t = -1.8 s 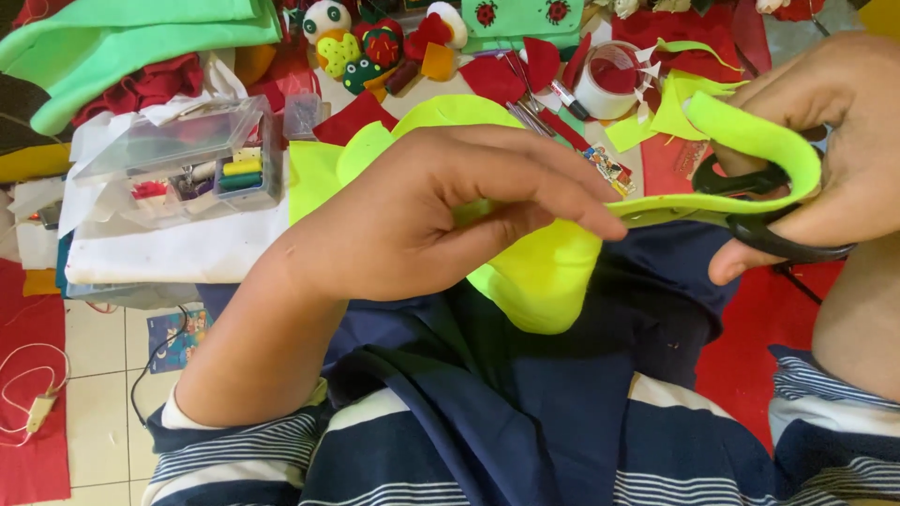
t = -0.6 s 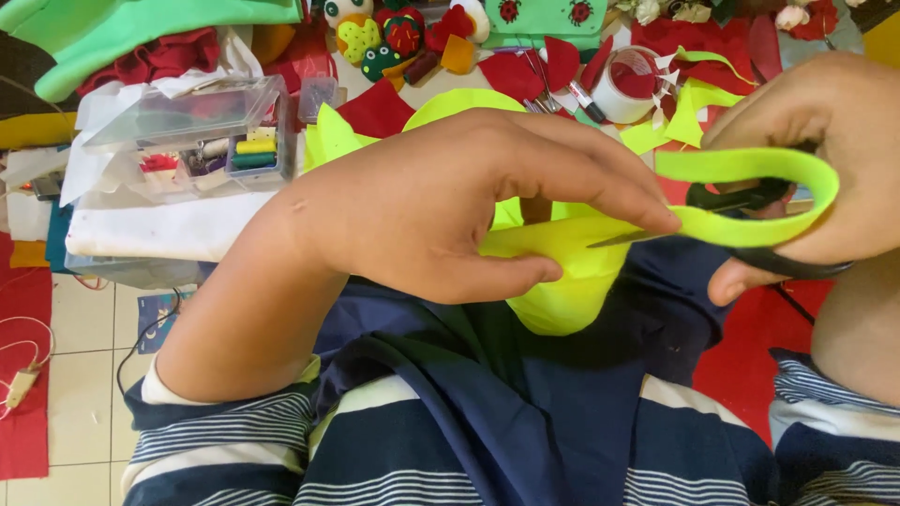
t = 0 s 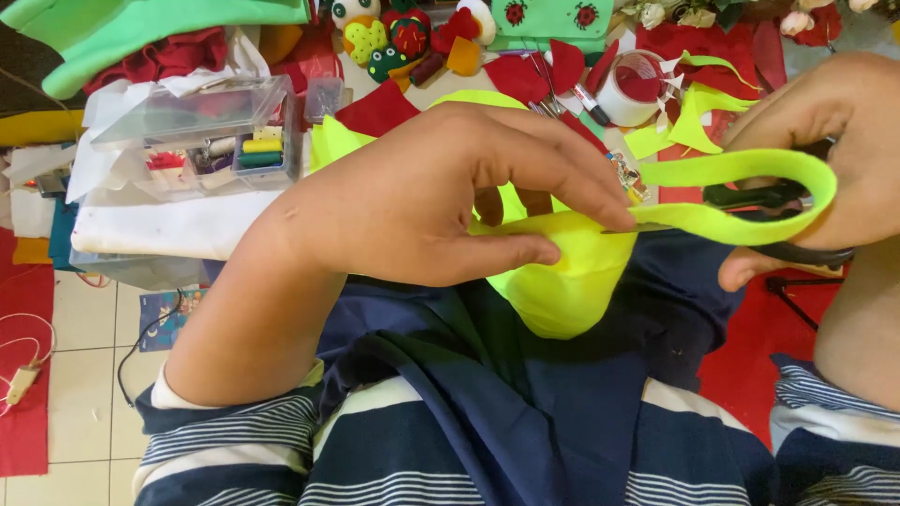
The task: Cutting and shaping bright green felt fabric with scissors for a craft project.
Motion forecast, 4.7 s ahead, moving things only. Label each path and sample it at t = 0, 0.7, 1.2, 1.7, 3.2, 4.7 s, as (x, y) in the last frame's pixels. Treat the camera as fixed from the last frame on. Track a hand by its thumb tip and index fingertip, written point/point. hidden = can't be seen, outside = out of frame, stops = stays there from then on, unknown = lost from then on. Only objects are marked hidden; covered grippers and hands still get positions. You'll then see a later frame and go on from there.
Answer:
black-handled scissors: (731, 225) (742, 222) (725, 226) (719, 226) (733, 215) (741, 203)
long neon green felt strip: (809, 169) (830, 170) (828, 171) (830, 176) (820, 175) (768, 175)
left hand: (536, 253)/(619, 225) (521, 260)/(610, 240) (526, 258)/(630, 230) (534, 255)/(645, 231) (521, 229)/(629, 230) (510, 204)/(621, 205)
right hand: (741, 288)/(776, 223) (747, 290)/(811, 214) (745, 294)/(760, 231) (743, 297)/(740, 230) (749, 284)/(763, 214) (757, 268)/(757, 203)

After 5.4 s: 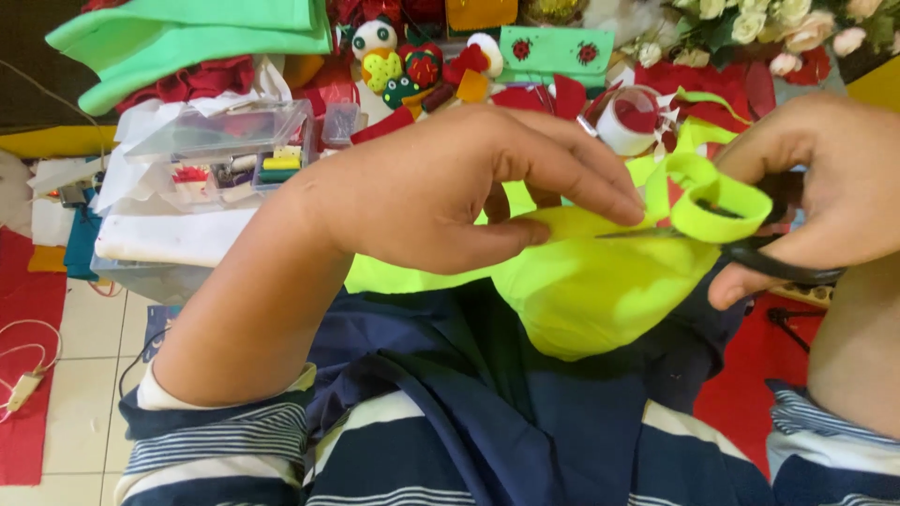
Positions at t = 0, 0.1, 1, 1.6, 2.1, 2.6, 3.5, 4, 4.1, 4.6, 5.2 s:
black-handled scissors: (727, 242) (725, 243) (740, 217) (723, 239) (707, 251) (698, 255) (699, 252) (693, 246) (702, 241) (695, 247) (685, 245)
neon green felt sheet: (555, 267) (556, 268) (556, 251) (570, 273) (573, 277) (572, 280) (579, 277) (577, 273) (578, 268) (576, 270) (569, 266)
long neon green felt strip: (717, 197) (716, 199) (668, 180) (655, 203) (655, 208) (656, 214) (667, 213) (668, 213) (671, 211) (665, 210) (658, 207)
left hand: (520, 226)/(628, 224) (518, 231)/(626, 231) (447, 223)/(467, 203) (536, 249)/(620, 243) (535, 266)/(624, 262) (543, 263)/(628, 264) (543, 257)/(638, 255) (546, 251)/(644, 251) (540, 249)/(640, 246) (545, 244)/(630, 253) (541, 242)/(630, 247)
right hand: (741, 296)/(745, 244) (738, 304)/(743, 261) (754, 284)/(824, 214) (742, 298)/(811, 223) (734, 316)/(786, 242) (720, 318)/(784, 246) (724, 320)/(789, 247) (718, 314)/(786, 246) (724, 307)/(788, 241) (719, 315)/(784, 243) (710, 313)/(777, 244)

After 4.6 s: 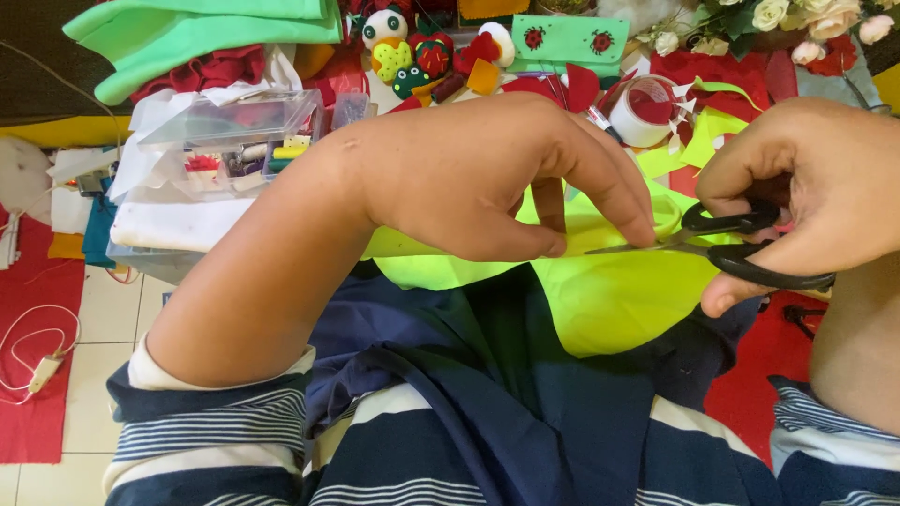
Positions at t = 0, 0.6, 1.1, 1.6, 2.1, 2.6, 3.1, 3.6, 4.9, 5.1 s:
black-handled scissors: (700, 243) (690, 241) (707, 234) (703, 234) (692, 231) (696, 227) (688, 224) (686, 222) (694, 216) (697, 215)
neon green felt sheet: (577, 267) (570, 263) (570, 257) (568, 258) (564, 258) (570, 254) (564, 252) (561, 252) stops
long neon green felt strip: (669, 205) (662, 203) (660, 202) (659, 203) (658, 199) stops
left hand: (546, 240)/(633, 249) (541, 238)/(632, 244) (528, 229)/(619, 234) (531, 230)/(619, 235) (534, 231)/(626, 236) (521, 225)/(620, 226) (521, 217)/(619, 226) (530, 220)/(626, 225) (526, 211)/(616, 224) (522, 213)/(617, 224)
right hand: (724, 312)/(792, 239) (715, 310)/(785, 240) (730, 308)/(795, 237) (723, 300)/(791, 233) (715, 300)/(784, 233) (717, 293)/(788, 229) (713, 298)/(778, 225) (709, 294)/(782, 224) (719, 290)/(791, 216) (720, 282)/(795, 215)

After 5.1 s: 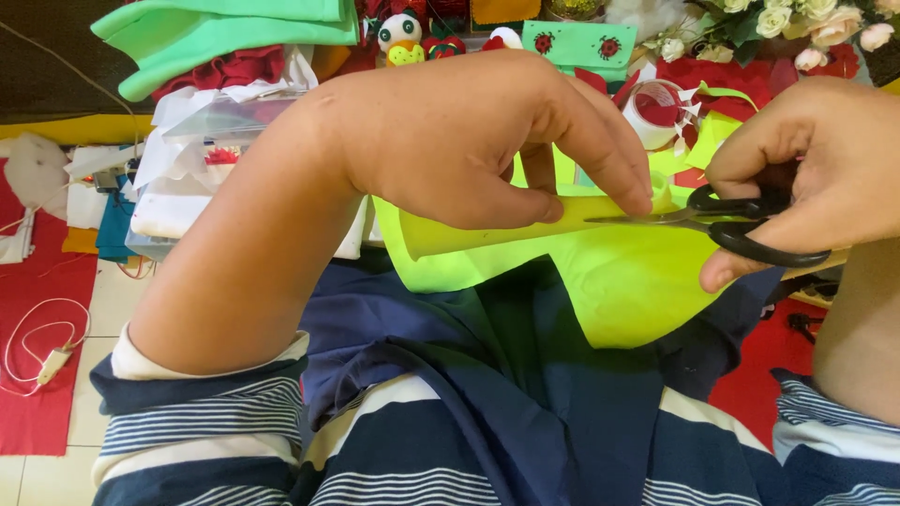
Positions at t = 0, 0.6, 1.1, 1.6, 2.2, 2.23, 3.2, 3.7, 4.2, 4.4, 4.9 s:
black-handled scissors: (703, 221) (713, 210) (688, 249) (657, 285) (649, 278) (649, 276) (631, 282) (621, 290) (615, 296) (611, 293) (606, 294)
neon green felt sheet: (565, 246) (568, 237) (553, 236) (542, 248) (533, 251) (532, 251) (522, 246) (522, 251) stops
long neon green felt strip: (664, 194) (672, 173) (642, 207) (609, 213) (595, 218) (595, 218) (588, 222) (582, 224) (571, 234) stops
left hand: (532, 209)/(626, 220) (511, 223)/(620, 203) (510, 232)/(488, 167) (514, 236)/(491, 214) (506, 248)/(478, 223) (506, 248)/(477, 219) (509, 273)/(488, 156) (518, 282)/(503, 157) (526, 292)/(513, 163) (525, 292)/(512, 163) (534, 294)/(526, 164)
right hand: (725, 288)/(802, 223) (723, 283)/(799, 235) (679, 308)/(754, 259) (650, 361)/(701, 287) (646, 340)/(707, 283) (646, 339)/(708, 282) (628, 339)/(688, 288) (619, 356)/(672, 292) (607, 362)/(657, 299) (601, 361)/(661, 295) (596, 357)/(653, 297)

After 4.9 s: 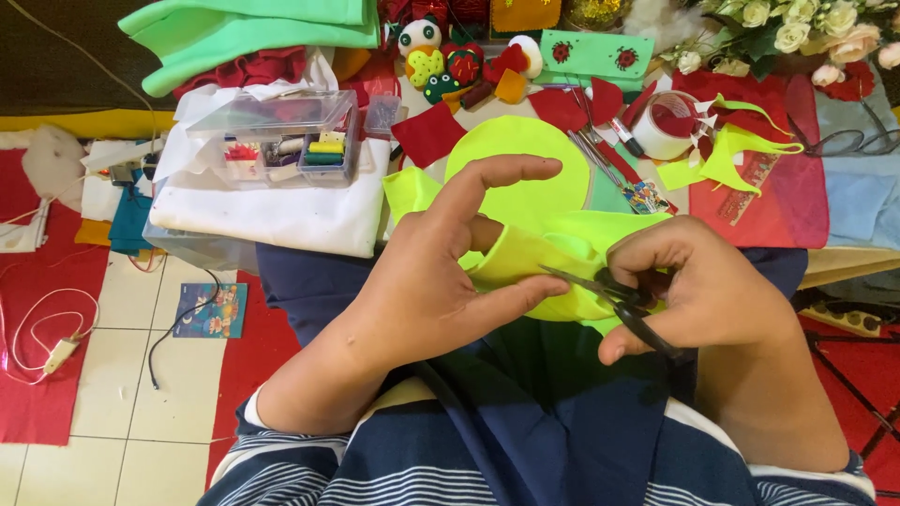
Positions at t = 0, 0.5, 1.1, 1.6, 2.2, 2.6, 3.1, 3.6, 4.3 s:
black-handled scissors: (619, 298) (623, 292) (617, 294) (615, 296) (609, 295) (604, 298) (599, 297) (625, 275) (507, 227)
neon green felt sheet: (534, 253) (535, 253) (536, 250) (537, 252) (533, 251) (534, 251) (532, 252) (529, 250) (482, 277)
long neon green felt strip: (581, 236) (584, 236) (575, 239) (571, 241) (565, 246) (562, 249) (556, 250) (625, 326) (598, 330)
left hand: (548, 293)/(542, 168) (547, 299)/(531, 174) (532, 262)/(517, 247) (540, 270)/(519, 258) (543, 276)/(515, 270) (543, 280)/(525, 275) (543, 285)/(519, 278) (527, 279)/(523, 275) (500, 417)/(505, 414)
right hand: (608, 360)/(666, 302) (607, 353)/(666, 296) (603, 355)/(653, 306) (598, 356)/(650, 307) (591, 355)/(648, 310) (588, 359)/(645, 312) (590, 357)/(643, 316) (600, 331)/(632, 303) (494, 273)/(520, 215)

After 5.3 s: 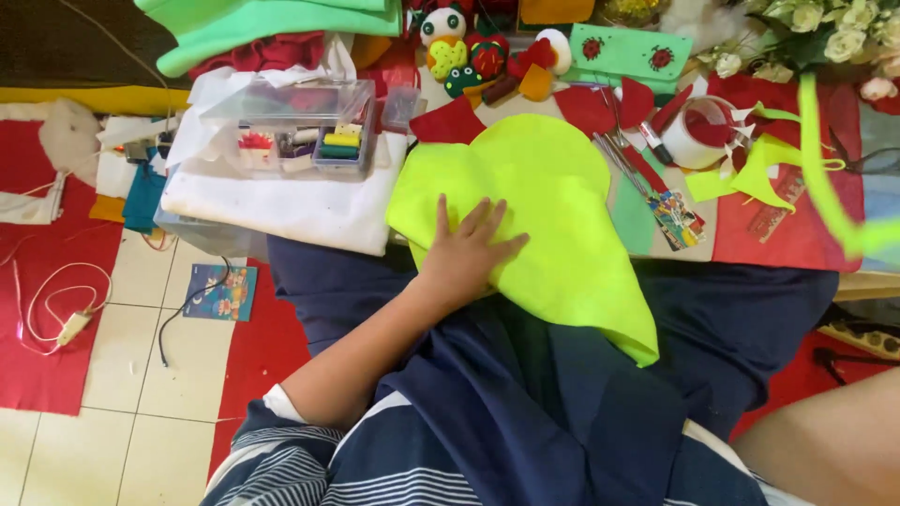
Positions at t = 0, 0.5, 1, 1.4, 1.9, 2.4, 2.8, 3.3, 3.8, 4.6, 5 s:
black-handled scissors: hidden hidden hidden (870, 166) (719, 251) (771, 154) (724, 121) (690, 151) (628, 221) (593, 237) (547, 254)
neon green felt sheet: (527, 239) (318, 53) (295, 61) (317, 58) stops
long neon green felt strip: hidden hidden (843, 230) (708, 153) (618, 227) (595, 163) (574, 133) (551, 133) (546, 130) (537, 137) (535, 149)
left hand: (491, 290)/(514, 225) (215, 32)/outside (249, 136)/(268, 105) (641, 256)/(657, 187) (580, 234)/(585, 243) (475, 173)/(480, 187) (438, 146)/(450, 138) (450, 176)/(454, 160) (460, 216)/(476, 206) (487, 223)/(486, 229) (508, 242)/(500, 239)

